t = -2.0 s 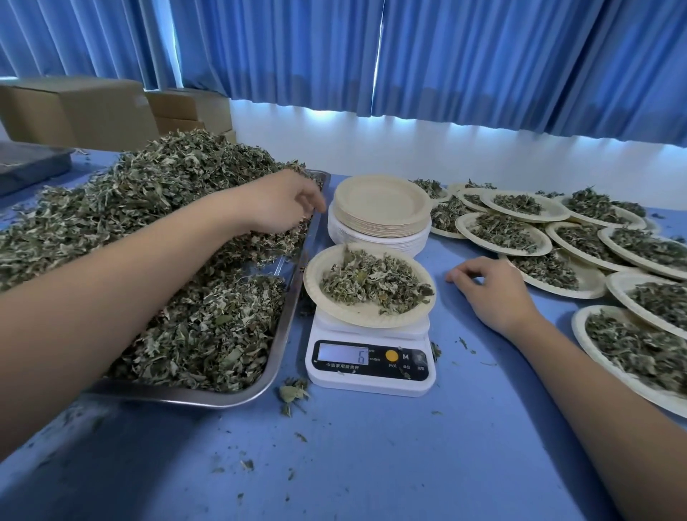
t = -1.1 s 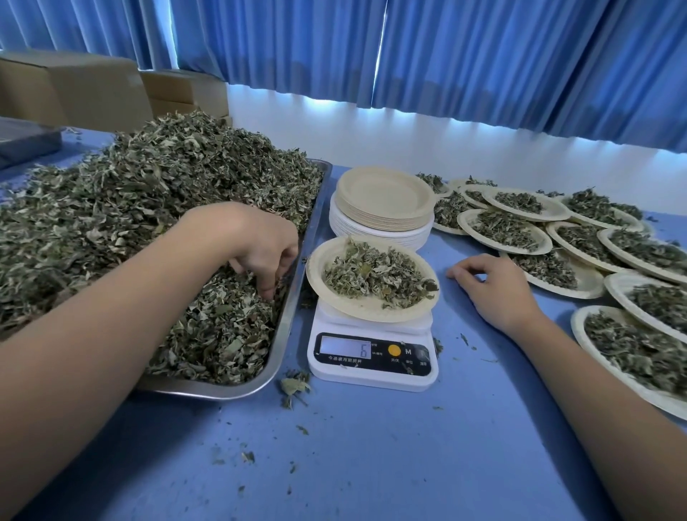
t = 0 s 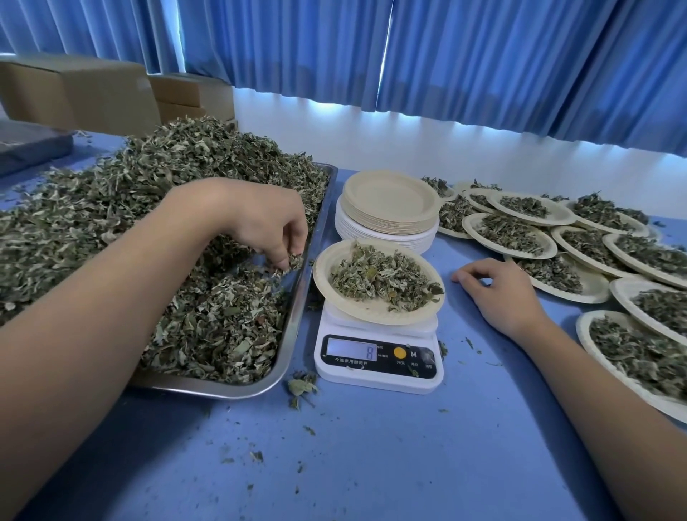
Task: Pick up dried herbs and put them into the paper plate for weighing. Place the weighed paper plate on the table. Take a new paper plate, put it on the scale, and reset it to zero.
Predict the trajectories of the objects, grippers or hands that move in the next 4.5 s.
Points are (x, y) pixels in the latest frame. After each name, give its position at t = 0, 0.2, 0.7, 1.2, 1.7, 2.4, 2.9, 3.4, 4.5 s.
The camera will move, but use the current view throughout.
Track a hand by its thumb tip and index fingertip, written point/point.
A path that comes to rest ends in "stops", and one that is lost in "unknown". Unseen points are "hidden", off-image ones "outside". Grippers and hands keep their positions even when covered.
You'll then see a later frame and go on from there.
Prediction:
beige paper plate: (379, 281) (379, 281) (379, 281) (385, 283) (445, 275) (663, 222) (648, 230) (630, 226) (628, 227)
left hand: (288, 268)/(294, 258) (285, 261)/(293, 251) (285, 263)/(297, 256) (339, 255)/(309, 257) (405, 259)/(382, 262) (601, 211)/(601, 213) (599, 215)/(591, 212) (600, 209)/(600, 209) (369, 210)/(379, 212)
right hand: (460, 273)/(454, 282) (462, 272)/(455, 280) (460, 273)/(453, 281) (436, 265)/(448, 292) (490, 260)/(485, 267) outside outside (635, 201)/(644, 211) (389, 215)/(392, 223)

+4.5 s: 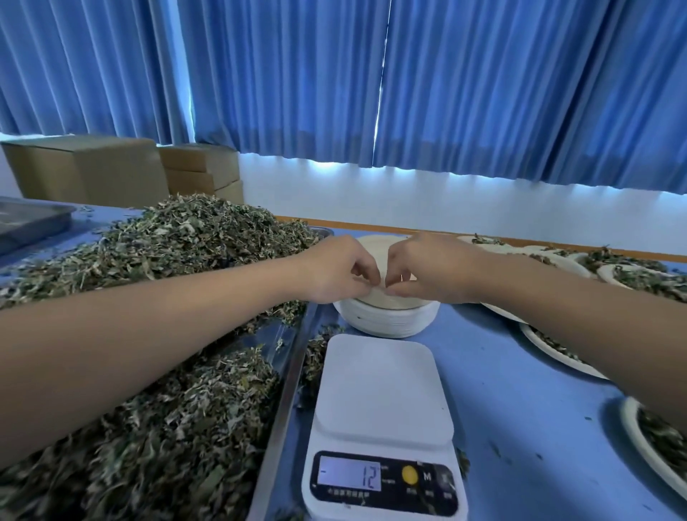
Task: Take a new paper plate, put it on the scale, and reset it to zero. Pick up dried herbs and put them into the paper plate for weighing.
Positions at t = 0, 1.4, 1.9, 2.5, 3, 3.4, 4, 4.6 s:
beige paper plate: (384, 263) (389, 267) (380, 364) (391, 364) stops
handful of dried herbs: hidden hidden hidden (268, 372) (261, 389) (263, 329) (289, 283) (387, 364)
left hand: (366, 284)/(377, 285) (382, 301)/(382, 295) (374, 413)/(377, 395) (271, 395)/(278, 382) (272, 401)/(268, 388) (280, 339)/(258, 342) (303, 291)/(288, 299) (379, 268)/(373, 289)
right hand: (388, 289)/(392, 297) (393, 300)/(396, 305) (388, 429)/(384, 413) (471, 322)/(466, 343) (471, 324)/(465, 346) (471, 326)/(464, 345) (471, 328)/(463, 349) (469, 331)/(464, 353)

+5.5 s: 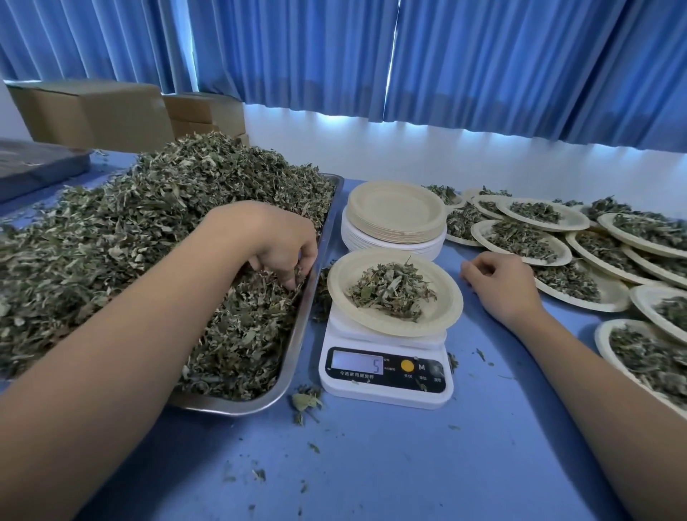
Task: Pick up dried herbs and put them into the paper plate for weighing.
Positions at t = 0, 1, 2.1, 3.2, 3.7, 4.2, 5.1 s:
left hand: (290, 287)/(296, 276) (281, 244)/(288, 241) (324, 252)/(343, 238) (279, 271)/(290, 263) (285, 246)/(295, 249) (315, 203)/(330, 197) (297, 245)/(316, 233)

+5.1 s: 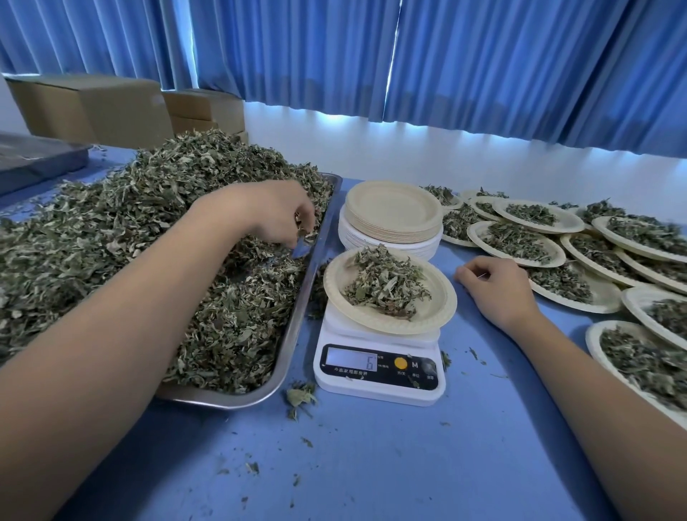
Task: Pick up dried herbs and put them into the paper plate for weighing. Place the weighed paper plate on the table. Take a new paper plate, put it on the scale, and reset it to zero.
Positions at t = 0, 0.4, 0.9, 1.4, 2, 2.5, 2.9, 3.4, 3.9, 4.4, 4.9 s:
beige paper plate: (390, 291) (390, 291) (390, 291) (390, 291) (393, 294) (492, 263) (562, 207) (551, 203) (548, 208) stops
handful of dried herbs: (386, 287) (386, 287) (386, 287) (386, 287) (389, 288) (483, 256) (554, 204) (546, 202) stops
left hand: (294, 243)/(313, 231) (278, 299)/(282, 273) (281, 264)/(291, 257) (295, 282)/(294, 271) (353, 251)/(328, 274) (430, 244)/(431, 247) (504, 200)/(505, 197) (510, 189)/(507, 191) (459, 173)/(459, 187) (342, 188)/(324, 199) (364, 207)/(376, 196)
right hand: (460, 270)/(459, 286) (460, 270)/(460, 287) (459, 270)/(458, 285) (459, 270)/(459, 286) (444, 272)/(458, 301) (539, 249)/(541, 267) (608, 201)/(614, 207) (595, 200)/(595, 202) (492, 172)/(485, 181) (373, 221)/(377, 226) (381, 219)/(392, 229)

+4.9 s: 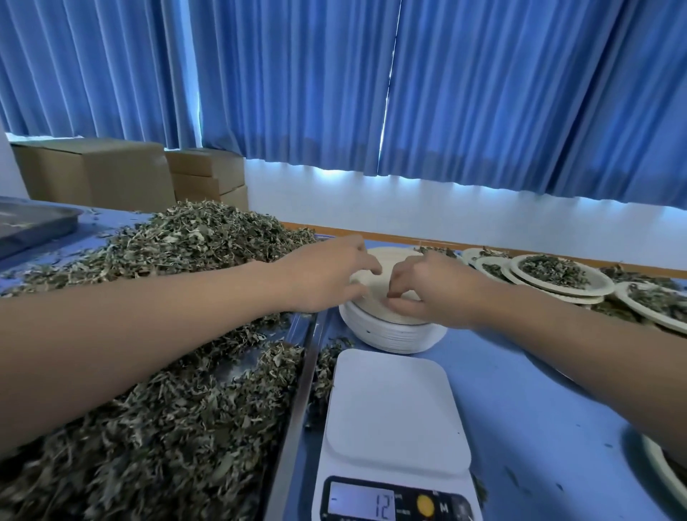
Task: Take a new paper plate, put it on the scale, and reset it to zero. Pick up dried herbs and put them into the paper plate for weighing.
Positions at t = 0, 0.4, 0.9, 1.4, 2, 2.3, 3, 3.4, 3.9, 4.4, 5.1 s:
beige paper plate: (389, 279) (393, 280) (398, 267) (404, 263) (384, 393) stops
handful of dried herbs: hidden hidden hidden hidden hidden (278, 365) (271, 330) (277, 285) (377, 390) (383, 387) (383, 387)
left hand: (367, 285)/(379, 271) (376, 295)/(384, 301) (392, 280)/(388, 280) (397, 264)/(392, 268) (354, 427)/(359, 406) (279, 380)/(282, 351) (289, 328)/(260, 333) (291, 287)/(264, 300) (431, 353)/(397, 356) (285, 347)/(279, 323) (261, 442)/(264, 394)
right hand: (387, 298)/(398, 307) (389, 299)/(396, 306) (399, 280)/(402, 283) (421, 264)/(433, 276) (422, 456)/(407, 437) (481, 356)/(471, 368) (486, 363)/(481, 381) (483, 365)/(479, 380) (486, 366)/(480, 382) (481, 365)/(479, 380) (484, 362)/(474, 375)

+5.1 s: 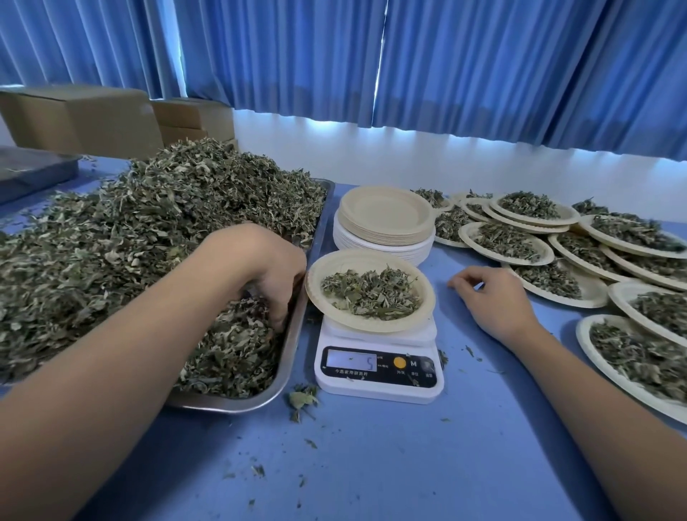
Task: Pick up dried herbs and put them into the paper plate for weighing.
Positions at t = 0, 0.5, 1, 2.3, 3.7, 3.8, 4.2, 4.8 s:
left hand: (273, 330)/(273, 299) (274, 297)/(276, 271) (285, 269)/(286, 251) (286, 306)/(271, 296) (268, 283)/(275, 274) (266, 284)/(274, 275) (285, 249)/(293, 239) (315, 249)/(320, 247)

